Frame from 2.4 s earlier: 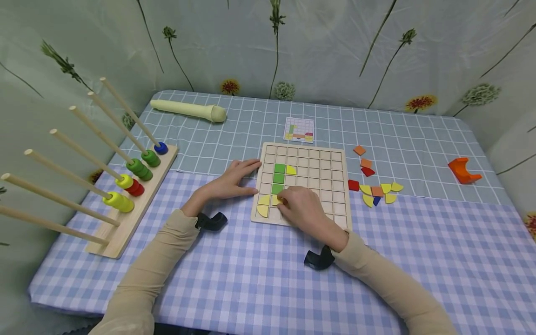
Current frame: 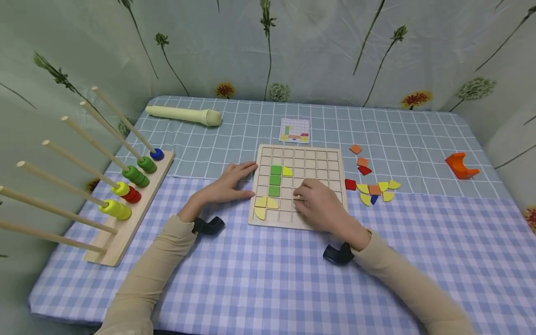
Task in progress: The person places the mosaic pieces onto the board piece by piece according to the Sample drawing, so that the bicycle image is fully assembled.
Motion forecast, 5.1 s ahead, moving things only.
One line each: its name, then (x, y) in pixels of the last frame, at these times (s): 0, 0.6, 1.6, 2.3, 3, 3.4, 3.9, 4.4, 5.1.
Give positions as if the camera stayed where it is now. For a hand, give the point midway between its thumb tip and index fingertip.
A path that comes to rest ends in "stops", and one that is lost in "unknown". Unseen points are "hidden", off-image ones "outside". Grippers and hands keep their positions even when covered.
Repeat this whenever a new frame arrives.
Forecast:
yellow quarter-circle tile: (363, 188) hidden (361, 186) (353, 187) (306, 205) (286, 213) (273, 218) (270, 213) (271, 214)
right hand: (293, 199) (344, 188) (361, 189) (353, 188) (304, 207) (283, 213) (270, 218) (269, 216) (294, 204)

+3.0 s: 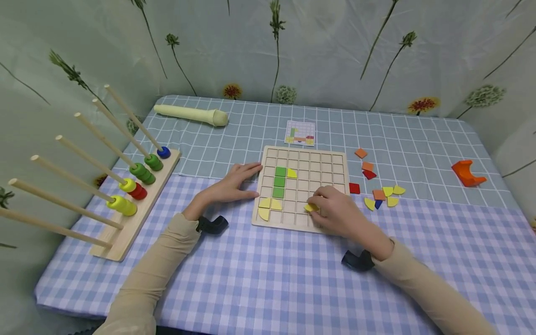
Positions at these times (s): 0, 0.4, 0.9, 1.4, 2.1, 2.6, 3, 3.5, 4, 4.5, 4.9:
yellow quarter-circle tile: (310, 207) (289, 214) (276, 219) stops
orange square tile: (361, 153) (361, 153) (361, 153) (361, 153) (361, 153) (361, 153) (361, 153) (361, 153) (358, 154) (351, 168) (335, 186)
right hand: (308, 209) (287, 215) (274, 219) (273, 216) (298, 206) (342, 184) (360, 159) (363, 154) (358, 155) (350, 168) (334, 187)

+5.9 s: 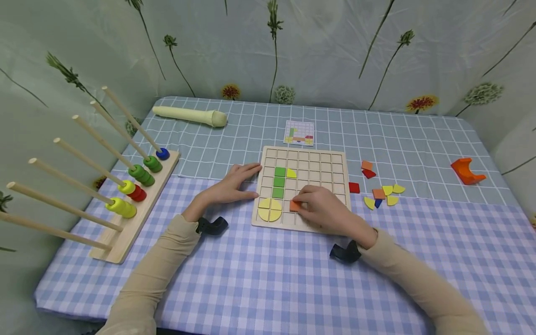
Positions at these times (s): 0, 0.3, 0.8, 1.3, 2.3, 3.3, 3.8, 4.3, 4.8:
orange square tile: (367, 166) (367, 166) (367, 166) (367, 166) (367, 166) (367, 166) (360, 177) (347, 193) (332, 204)
right hand: (291, 207) (287, 207) (286, 207) (304, 192) (368, 166) (367, 167) (361, 178) (347, 194) (331, 206)

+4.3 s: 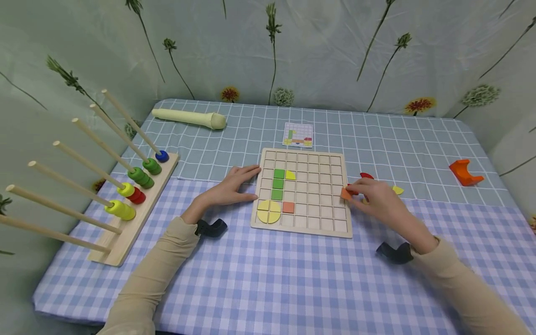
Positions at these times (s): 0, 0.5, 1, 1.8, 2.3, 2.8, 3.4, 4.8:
orange square tile: (346, 195) (331, 206) (314, 209) (300, 208) stops
orange square tile: (377, 195) (377, 195) (377, 195) (377, 195) (377, 195) (377, 195) (377, 196) (335, 205)
right hand: (346, 196) (329, 207) (312, 210) (298, 209) (340, 199) (373, 196) (377, 197) (334, 207)

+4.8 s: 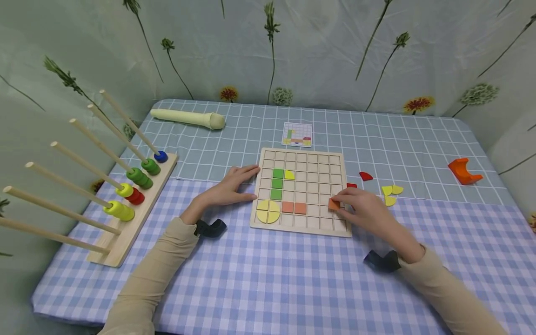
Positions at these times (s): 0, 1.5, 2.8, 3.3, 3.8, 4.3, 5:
orange square tile: (334, 205) (313, 210) stops
blue semicircle tile: (376, 204) (376, 204) (378, 204) (358, 205) (326, 213) (305, 219) (300, 217)
right hand: (333, 207) (365, 208) (376, 206) (356, 206) (322, 215) (300, 220) (296, 218)

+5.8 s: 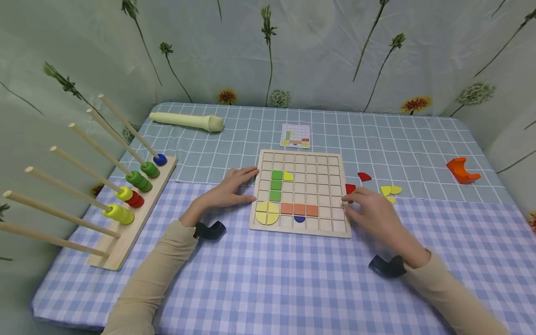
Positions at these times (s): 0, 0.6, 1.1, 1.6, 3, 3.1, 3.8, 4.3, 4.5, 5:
yellow quarter-circle tile: (365, 203) (365, 203) (368, 204) (363, 208) (325, 212) stops
right hand: (345, 205) (363, 204) (365, 206) (357, 203) (323, 211) (322, 212) (323, 214) (325, 217) (325, 216) (353, 204)

